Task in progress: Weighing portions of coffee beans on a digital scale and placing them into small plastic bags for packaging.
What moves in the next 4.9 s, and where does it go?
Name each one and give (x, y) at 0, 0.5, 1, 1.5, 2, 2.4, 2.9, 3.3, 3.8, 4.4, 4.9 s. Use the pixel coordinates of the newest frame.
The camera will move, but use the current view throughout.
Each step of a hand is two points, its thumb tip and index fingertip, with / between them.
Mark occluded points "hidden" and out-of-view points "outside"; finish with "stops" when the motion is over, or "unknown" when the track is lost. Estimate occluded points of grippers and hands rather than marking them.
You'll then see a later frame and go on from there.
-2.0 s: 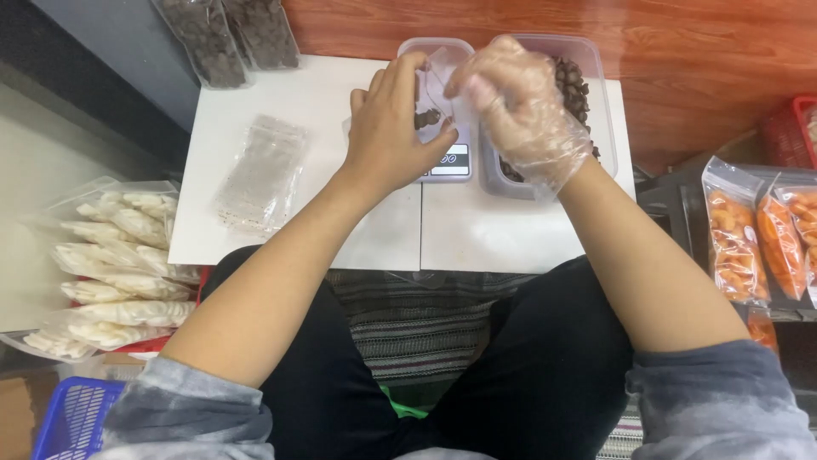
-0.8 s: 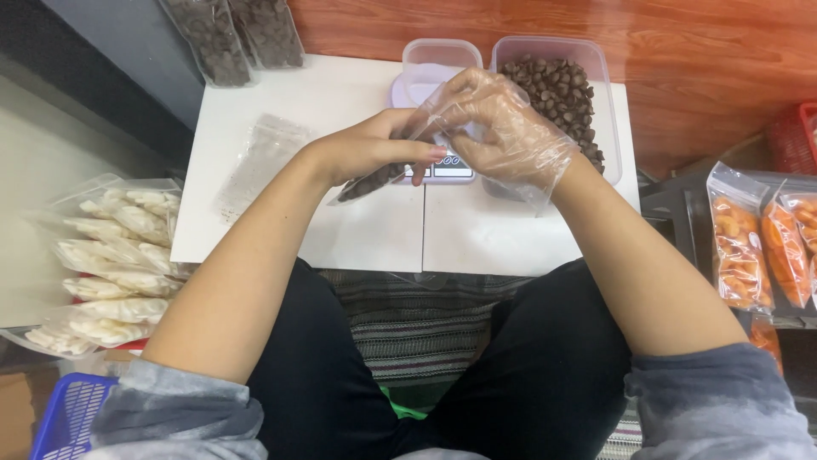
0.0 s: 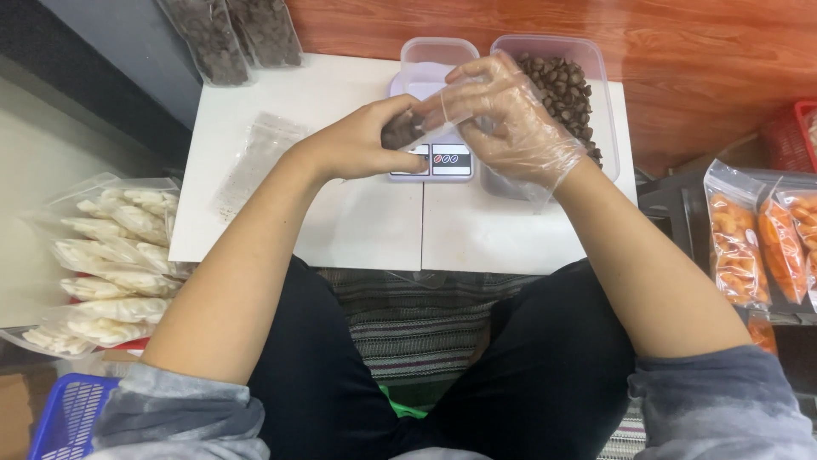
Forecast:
small clear zip bag of coffee beans: (419, 123) (422, 124) (428, 113) (424, 120) (433, 130) (437, 131) (431, 129) (436, 133) (433, 125) (436, 86) (446, 35)
left hand: (424, 167)/(418, 137) (435, 153)/(420, 109) (447, 145)/(427, 94) (440, 140)/(425, 107) (432, 152)/(424, 129) (435, 150)/(440, 123) (449, 148)/(436, 117) (431, 153)/(440, 127) (435, 137)/(422, 124) (460, 114)/(426, 83) (419, 115)/(367, 17)
right hand: (459, 115)/(423, 130) (472, 162)/(412, 135) (485, 144)/(430, 119) (468, 163)/(419, 130) (475, 172)/(425, 144) (473, 173)/(418, 143) (450, 172)/(414, 128) (440, 180)/(412, 149) (443, 155)/(426, 135) (455, 96)/(468, 88) (515, 29)/(509, 42)

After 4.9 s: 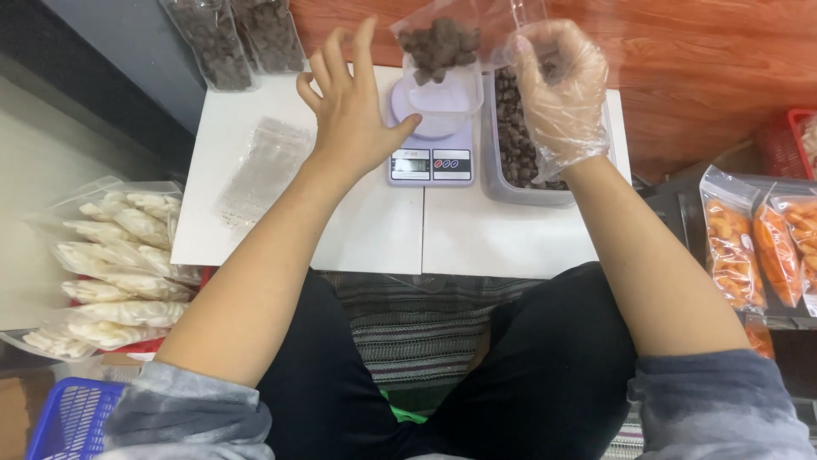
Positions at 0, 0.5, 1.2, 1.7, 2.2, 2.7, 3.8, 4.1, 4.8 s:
small clear zip bag of coffee beans: (449, 41) (443, 82) (436, 95) (436, 95) (436, 95) (436, 95) (430, 71) (418, 96) (391, 80)
left hand: (421, 119)/(372, 22) (410, 177)/(387, 158) (399, 186)/(386, 169) (395, 189)/(385, 168) (396, 188)/(388, 167) (395, 188)/(387, 167) (464, 123)/(418, 20) (456, 114)/(422, 35) (412, 102)/(386, 33)
right hand: (518, 36)/(511, 48) (501, 85)/(475, 73) (507, 63)/(504, 73) (512, 64)/(501, 63) (497, 70)/(507, 78) (442, 112)/(437, 81) (462, 79)/(467, 74) (439, 110)/(438, 90) (453, 127)/(454, 116)

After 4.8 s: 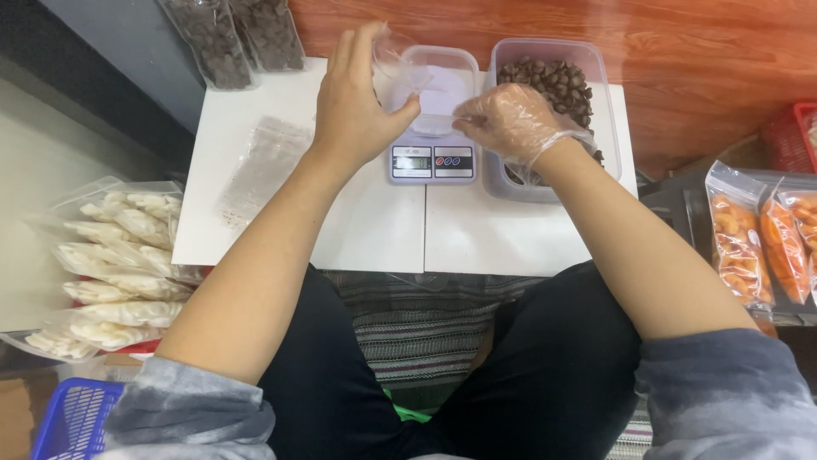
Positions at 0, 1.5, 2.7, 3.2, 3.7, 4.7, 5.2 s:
small clear zip bag of coffee beans: (392, 77) (399, 87) (412, 119) (426, 135) (430, 111) (459, 51) (451, 82)
left hand: (414, 98)/(386, 29) (424, 107)/(399, 40) (442, 126)/(421, 68) (459, 161)/(450, 100) (456, 134)/(441, 69) (435, 159)/(427, 99) (441, 159)/(420, 79)
right hand: (455, 123)/(456, 112) (513, 132)/(506, 116) (515, 97)/(521, 93) (451, 107)/(468, 85) (468, 95)/(457, 103) (518, 57)/(510, 54) (503, 87)/(476, 86)

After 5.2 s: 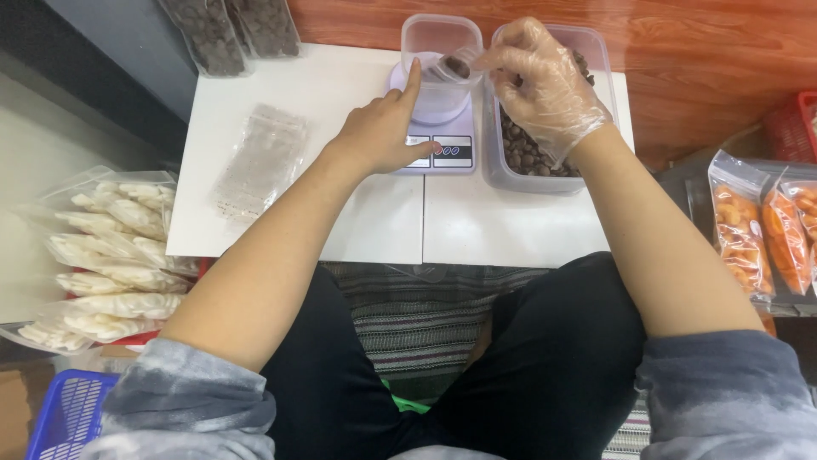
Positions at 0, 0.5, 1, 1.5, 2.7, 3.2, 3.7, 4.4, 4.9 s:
left hand: (440, 148)/(419, 64) (420, 137)/(393, 53) (419, 138)/(394, 55) (418, 136)/(401, 59) (421, 138)/(407, 68) (420, 136)/(410, 61) (420, 140)/(421, 72) stops
right hand: (504, 73)/(476, 71) (520, 51)/(515, 52) (531, 26)/(531, 44) (504, 141)/(505, 92) (517, 100)/(514, 93) (478, 62)/(476, 47) (464, 67)/(460, 52) (472, 63)/(467, 57) (480, 59)/(470, 63)

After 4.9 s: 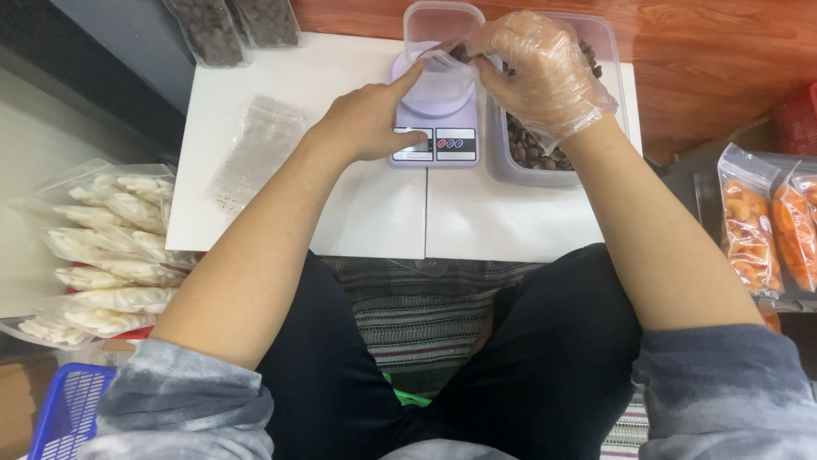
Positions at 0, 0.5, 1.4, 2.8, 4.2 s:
left hand: (424, 138)/(424, 63) (422, 139)/(425, 62) (408, 104)/(362, 24) (414, 101)/(374, 24) (417, 105)/(380, 29)
right hand: (487, 49)/(477, 53) (495, 43)/(484, 44) (507, 125)/(525, 82) (527, 53)/(537, 47) (516, 111)/(515, 82)

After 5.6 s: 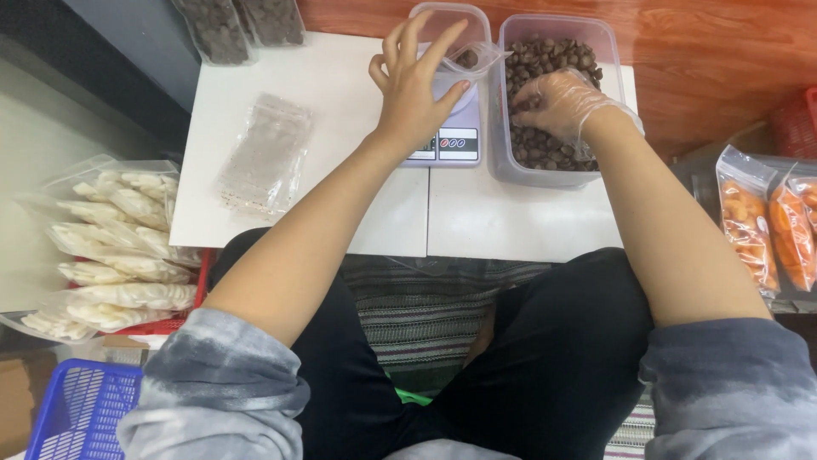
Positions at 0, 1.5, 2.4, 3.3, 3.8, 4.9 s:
small clear zip bag of coffee beans: (463, 59) (424, 105) (449, 109) (480, 17) (458, 63) (458, 63)
left hand: (467, 84)/(466, 28) (434, 89)/(430, 38) (489, 115)/(471, 84) (453, 107)/(422, 5) (434, 136)/(391, 38) (450, 105)/(432, 26)
right hand: (515, 117)/(512, 104) (526, 88)/(517, 98) (480, 65)/(462, 87) outside (508, 52)/(501, 33) (517, 122)/(516, 92)

